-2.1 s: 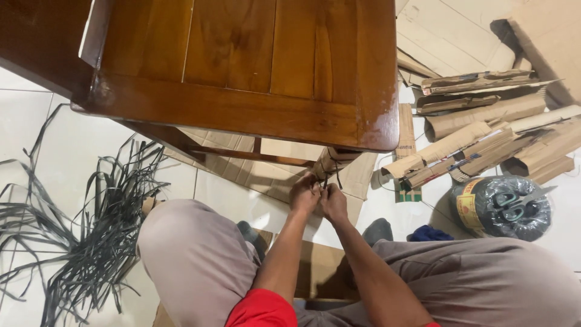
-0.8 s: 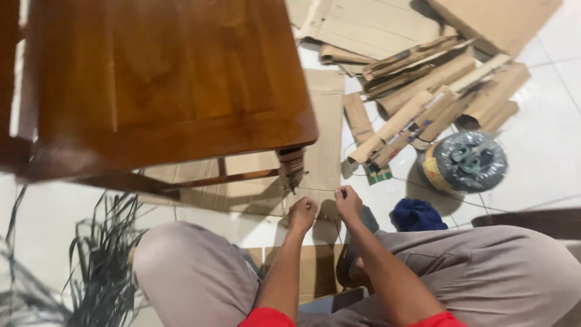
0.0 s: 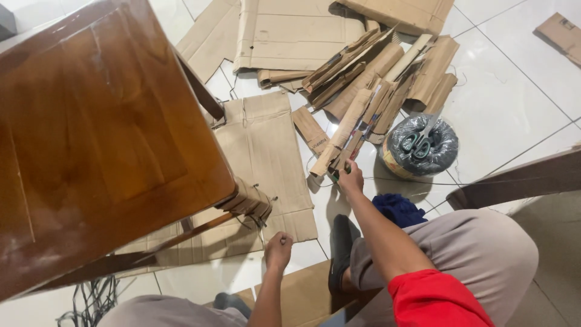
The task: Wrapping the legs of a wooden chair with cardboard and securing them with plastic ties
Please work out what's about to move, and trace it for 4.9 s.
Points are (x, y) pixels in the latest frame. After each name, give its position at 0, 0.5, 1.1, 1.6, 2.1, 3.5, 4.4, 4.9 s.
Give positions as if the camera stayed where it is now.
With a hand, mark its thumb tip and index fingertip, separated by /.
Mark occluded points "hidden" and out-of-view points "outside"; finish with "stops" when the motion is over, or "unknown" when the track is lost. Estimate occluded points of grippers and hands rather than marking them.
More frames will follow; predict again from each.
narrow folded cardboard strip: (355, 136) (353, 142) (346, 146) (344, 149) (316, 188) (245, 254) (162, 292) (178, 264)
cardboard piece with blue and red print: (370, 116) (367, 130) (360, 134) (358, 137) (348, 142) (361, 141) stops
left hand: (288, 240)/(291, 242) (290, 236)/(292, 238) (289, 236)/(290, 238) (288, 237)/(290, 239) (292, 215)/(294, 217) (251, 290)/(241, 277) (191, 260)/(198, 256) (177, 251)/(174, 243)
right hand: (342, 171)/(348, 161) (355, 174)/(354, 172) (345, 178)/(347, 187) (336, 183)/(342, 185) (315, 203)/(317, 198) (254, 242)/(250, 240) (209, 266)/(211, 249) (224, 240)/(218, 230)

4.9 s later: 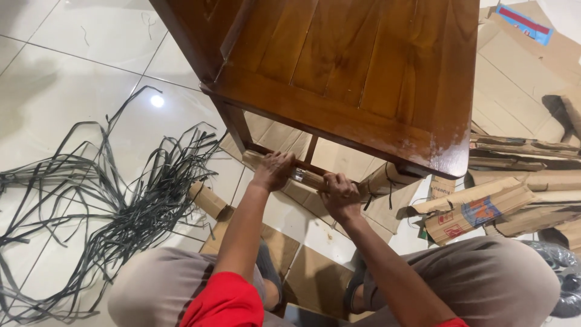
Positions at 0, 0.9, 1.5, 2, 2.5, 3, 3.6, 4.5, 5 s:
narrow folded cardboard strip: (307, 178) (301, 164) (298, 165) (299, 167) (302, 161) (300, 164) (299, 161) (309, 168) (311, 166)
left hand: (287, 171)/(289, 164) (285, 154)/(282, 143) (279, 158)/(277, 160) (281, 155)/(274, 166) (291, 148)/(285, 155) (289, 165)/(284, 147) (286, 162)/(283, 156) (298, 165)/(295, 155) (299, 165)/(298, 155)
right hand: (323, 191)/(326, 180) (327, 168)/(329, 156) (323, 167)/(321, 158) (315, 183)/(321, 154) (323, 181)/(322, 158) (321, 181)/(326, 173) (321, 175)/(326, 169) (335, 180)/(341, 170) (330, 175)/(332, 166)

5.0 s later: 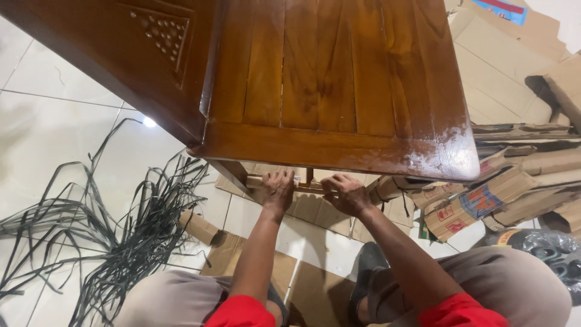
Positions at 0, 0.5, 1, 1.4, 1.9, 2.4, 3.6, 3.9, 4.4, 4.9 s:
left hand: (293, 186)/(290, 176) (291, 184)/(289, 173) (298, 189)/(288, 178) (299, 192)/(291, 184) (298, 191)/(291, 182) (299, 193)/(292, 185) (301, 191)/(294, 189) (302, 187)/(294, 186) stops
right hand: (324, 195)/(326, 185) (317, 181)/(320, 183) (319, 185)/(321, 179) (322, 194)/(324, 182) (325, 196)/(323, 176) (330, 197)/(335, 188) (326, 197)/(335, 192) (327, 191)/(334, 183) (320, 187)/(331, 180) (325, 191)/(332, 186)

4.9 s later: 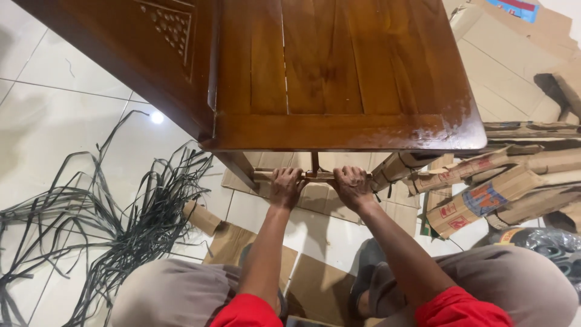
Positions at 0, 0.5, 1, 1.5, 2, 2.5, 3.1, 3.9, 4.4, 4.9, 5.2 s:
narrow folded cardboard strip: (310, 177) (311, 175) (317, 174) (326, 167) (326, 167) (326, 167) (326, 167) (326, 167) (312, 173) (312, 177) (314, 178)
black plastic tie: hidden hidden hidden hidden (177, 220) (213, 226) (219, 216) (317, 216) (344, 208) (348, 191) (349, 190)
left hand: (306, 182)/(302, 175) (304, 194)/(299, 169) (271, 208)/(265, 194) (215, 210)/(201, 203) (204, 216)/(183, 211) (210, 226)/(210, 229) (215, 207)/(219, 203) (308, 226)/(308, 227) (342, 180)/(346, 166) (350, 183)/(343, 175) (348, 182)/(345, 175)
right hand: (330, 183)/(337, 177) (331, 188)/(335, 168) (304, 192)/(304, 174) (300, 237)/(290, 222) (297, 238)/(289, 224) (292, 236)/(290, 228) (290, 235)/(291, 229) (319, 190)/(318, 190) (353, 193)/(351, 192) (356, 190)/(353, 186) (352, 190)/(353, 185)

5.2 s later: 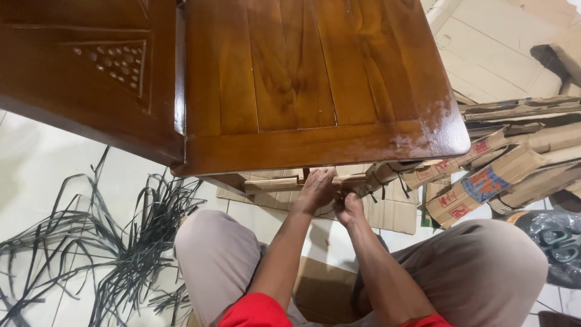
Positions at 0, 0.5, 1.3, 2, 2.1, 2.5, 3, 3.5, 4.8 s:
left hand: (338, 186)/(335, 179) (343, 185)/(334, 177) (341, 172)/(334, 181) (343, 174)/(332, 180) (342, 174)/(332, 178) (344, 170)/(338, 175) (337, 181)/(333, 182) (337, 183)/(335, 183) (333, 186)/(332, 184)
right hand: (344, 192)/(344, 187) (344, 190)/(345, 187) (339, 192)/(344, 189) (340, 190)/(344, 189) (340, 191)/(344, 190) (342, 194)/(346, 194) (336, 197)/(332, 191) (332, 195)/(334, 194) (333, 190)/(333, 190)

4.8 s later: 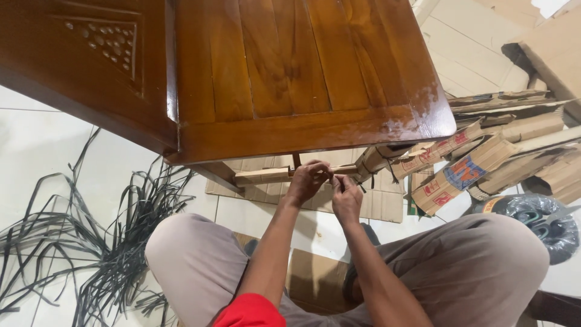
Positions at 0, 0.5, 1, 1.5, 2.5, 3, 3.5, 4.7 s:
left hand: (331, 175)/(331, 174) (337, 177)/(334, 172) (331, 171)/(332, 168) (321, 151)/(322, 154) (328, 156)/(324, 161) (329, 152)/(324, 161) (323, 154)/(328, 162) (325, 169)/(322, 169)
right hand: (332, 178)/(332, 179) (337, 174)/(333, 176) (334, 173)/(332, 174) (334, 177)/(332, 183) (344, 158)/(338, 171) (338, 161)/(334, 175) (342, 164)/(335, 175) (341, 166)/(336, 175)

